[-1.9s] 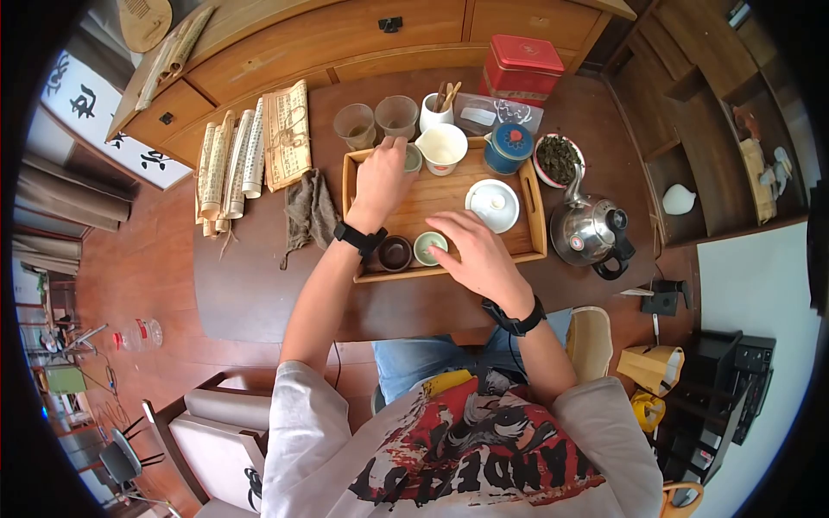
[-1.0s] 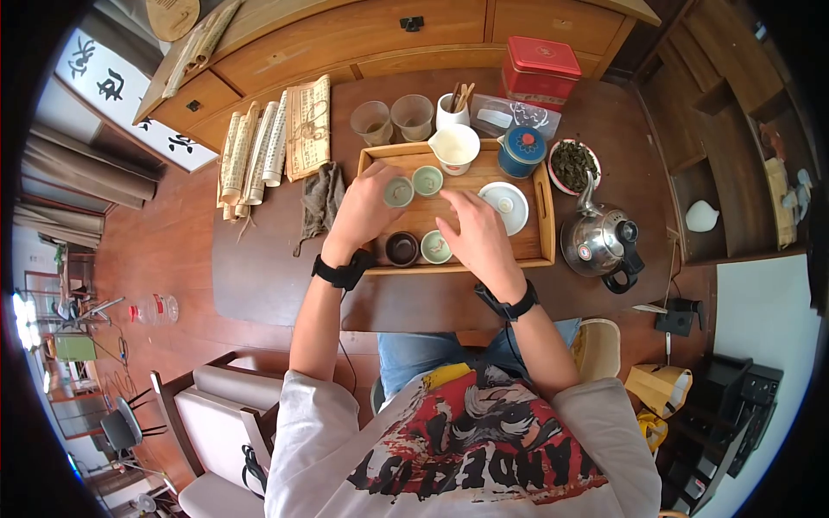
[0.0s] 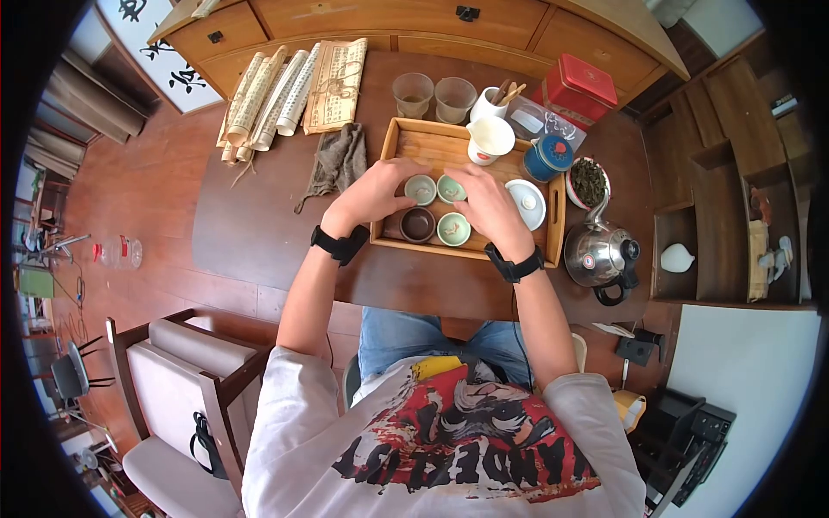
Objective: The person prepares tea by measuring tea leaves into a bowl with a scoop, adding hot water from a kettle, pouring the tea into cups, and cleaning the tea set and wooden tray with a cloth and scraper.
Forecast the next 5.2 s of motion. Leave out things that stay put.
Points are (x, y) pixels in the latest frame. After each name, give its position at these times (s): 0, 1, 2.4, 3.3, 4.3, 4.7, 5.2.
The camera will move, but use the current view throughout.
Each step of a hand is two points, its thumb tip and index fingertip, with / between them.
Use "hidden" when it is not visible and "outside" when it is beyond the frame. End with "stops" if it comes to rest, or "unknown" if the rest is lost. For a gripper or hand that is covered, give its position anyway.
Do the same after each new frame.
pale gray-green teacup: (420, 190) (423, 191) (433, 190) (462, 195) stops
pale green teacup: (451, 188) (451, 196) (468, 197) (502, 200) stops
blue lid with red knob: (556, 152) (556, 152) (556, 152) (556, 152) (566, 154) (496, 147) (431, 154)
left hand: (410, 203)/(430, 171) (410, 203)/(428, 172) (426, 199)/(433, 169) (526, 215)/(533, 189) (560, 151)/(566, 132) (486, 144)/(482, 123) (425, 153)/(427, 138)
right hand: (454, 205)/(452, 175) (443, 210)/(446, 183) (468, 204)/(481, 183) (548, 233)/(567, 204) (554, 242)/(570, 215) (558, 242)/(572, 217) unknown

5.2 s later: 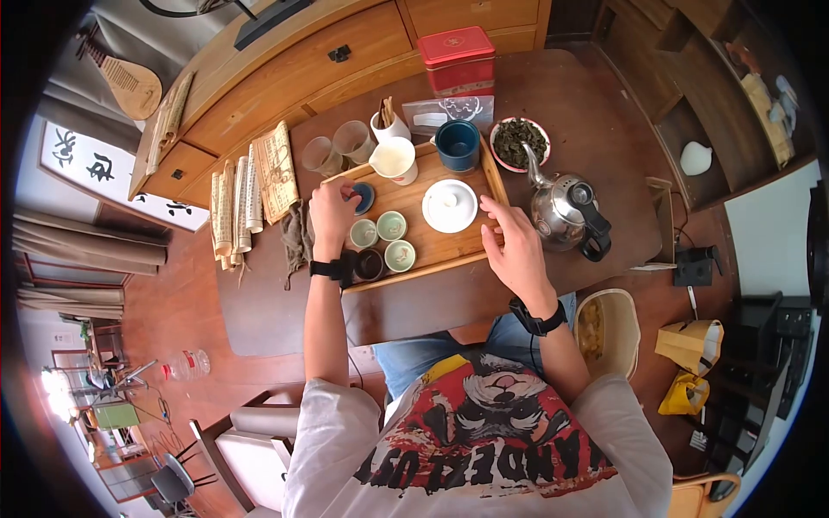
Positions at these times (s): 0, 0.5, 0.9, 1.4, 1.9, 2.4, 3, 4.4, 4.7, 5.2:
white gaiwan lid: (449, 203) (449, 203) (452, 204) (448, 191) (442, 186) (432, 198) (442, 253) hidden hidden (442, 240)
white gaiwan bowl: (449, 208) (449, 208) (449, 208) (449, 208) (449, 208) (449, 208) (449, 208) (451, 205) (451, 204) (442, 187)
left hand: (357, 199)/(352, 185) (407, 211)/(402, 193) (453, 212)/(450, 187) (435, 194)/(424, 169) (429, 190)/(421, 170) (421, 203)/(412, 186) (441, 254)/(433, 239) (468, 224)/(426, 174) (468, 222)/(426, 175) (456, 209)/(409, 154)

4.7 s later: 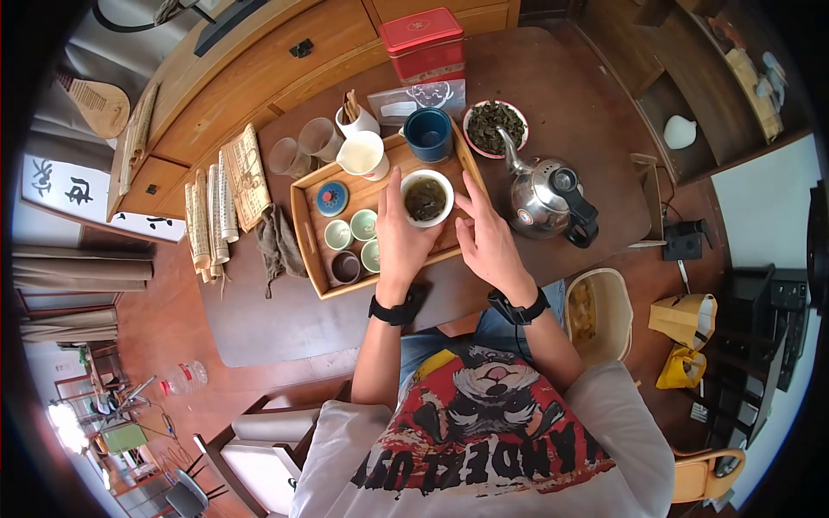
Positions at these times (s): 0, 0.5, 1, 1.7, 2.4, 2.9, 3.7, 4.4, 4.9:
white gaiwan bowl: (425, 198) (413, 182) (395, 143) (399, 129) (406, 122) (422, 118) (431, 118) (438, 118) (440, 117)
left hand: (445, 215)/(397, 170) (430, 204)/(375, 150) (412, 163)/(359, 113) (407, 154)/(364, 94) (401, 152)/(378, 79) (399, 142)/(401, 72) (400, 133)/(415, 70) (404, 122)/(424, 69) (401, 121)/(431, 68)
right hand: (460, 224)/(472, 172) (467, 220)/(482, 161) (486, 226)/(503, 168) (486, 226)/(503, 171) (484, 231)/(497, 177) (484, 233)/(496, 181) (468, 237)/(477, 190) (460, 239)/(466, 194) unknown

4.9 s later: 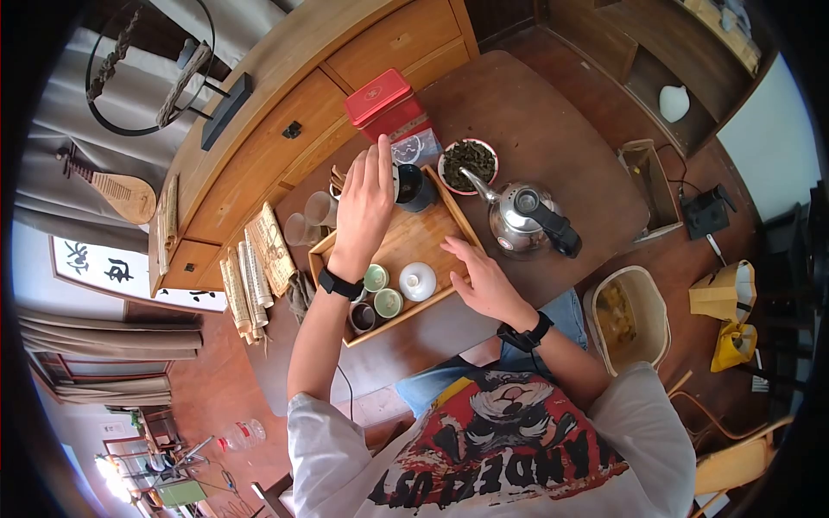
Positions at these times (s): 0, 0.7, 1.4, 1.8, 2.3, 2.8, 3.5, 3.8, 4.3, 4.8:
white gaiwan lid: (417, 281) (417, 281) (422, 214) (394, 189) (383, 170) (383, 165) (384, 159) (382, 152) (382, 145) (384, 141)
white gaiwan bowl: (394, 179) (391, 175) (378, 191) (382, 198) (369, 180) (371, 174) (376, 166) (376, 159) (376, 152) (375, 150)
left hand: (375, 185)/(382, 135) (382, 193)/(373, 133) (397, 211)/(343, 161) (410, 213)/(356, 157) (382, 198)/(351, 136) (380, 191)/(360, 127) (376, 185)/(372, 119) (371, 177)/(376, 109) (368, 169)/(382, 98) (361, 166)/(384, 92)

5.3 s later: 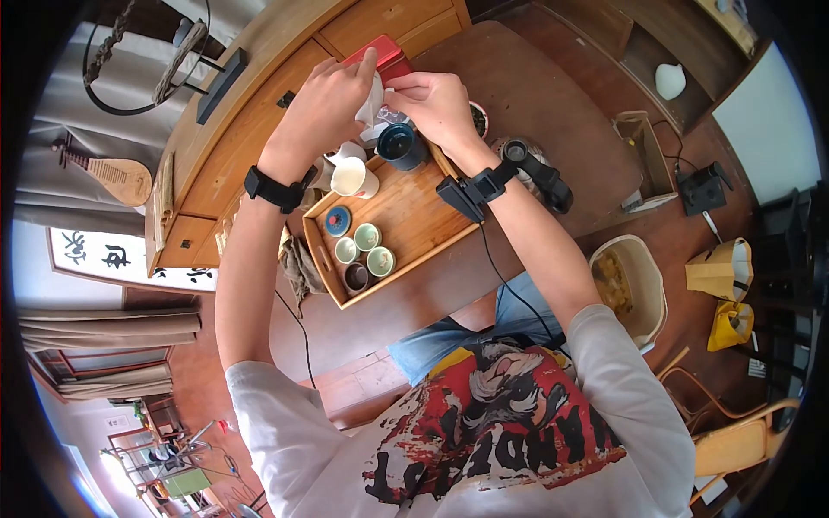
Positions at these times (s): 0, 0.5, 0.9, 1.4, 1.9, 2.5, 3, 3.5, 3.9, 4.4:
blue lid with red knob: (337, 220) (337, 220) (337, 220) (337, 220) (337, 220) (337, 220) (337, 220) (340, 219) (341, 218) (347, 196)
white gaiwan lid: (377, 97) (381, 105) (383, 121) (370, 173) (403, 204) (419, 211) stops
white gaiwan bowl: (367, 105) (372, 115) (373, 129) (371, 183) (405, 210) (421, 216) stops
left hand: (352, 122)/(374, 49) (356, 127)/(372, 60) (373, 145)/(361, 85) (395, 187)/(334, 154) (431, 217)/(369, 184) (444, 226)/(390, 190) (394, 239)/(361, 214) (334, 225)/(333, 215) (333, 222)/(333, 216) (343, 200)/(339, 189)
right hand: (384, 96)/(388, 89) (387, 104)/(390, 96) (387, 114)/(389, 104) (369, 169)/(365, 158) (400, 207)/(396, 196) (419, 217)/(410, 204) (417, 220)/(407, 206) (419, 219)/(410, 208) (419, 219)/(409, 208) (422, 198)/(416, 181)

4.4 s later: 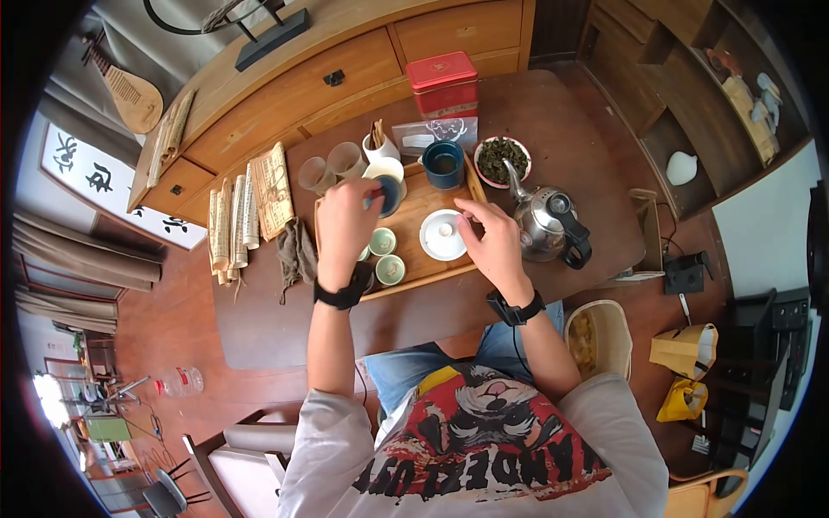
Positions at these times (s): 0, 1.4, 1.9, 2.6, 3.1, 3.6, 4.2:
blue lid with red knob: (383, 196) (447, 157) (446, 158) (441, 172) (436, 164) (419, 149) (388, 154)
blue ceramic teapot: (443, 164) (443, 164) (443, 164) (448, 184) (445, 177) (433, 161) (413, 159)
left hand: (378, 198)/(378, 186) (452, 179)/(459, 147) (448, 179)/(449, 151) (434, 196)/(449, 160) (433, 191)/(439, 156) (416, 180)/(424, 128) (362, 184)/(381, 148)
right hand: (459, 221)/(459, 203) (468, 223)/(465, 208) (464, 217)/(462, 200) (439, 204)/(445, 169) (434, 202)/(442, 162) (421, 191)/(430, 140) (413, 190)/(413, 145)

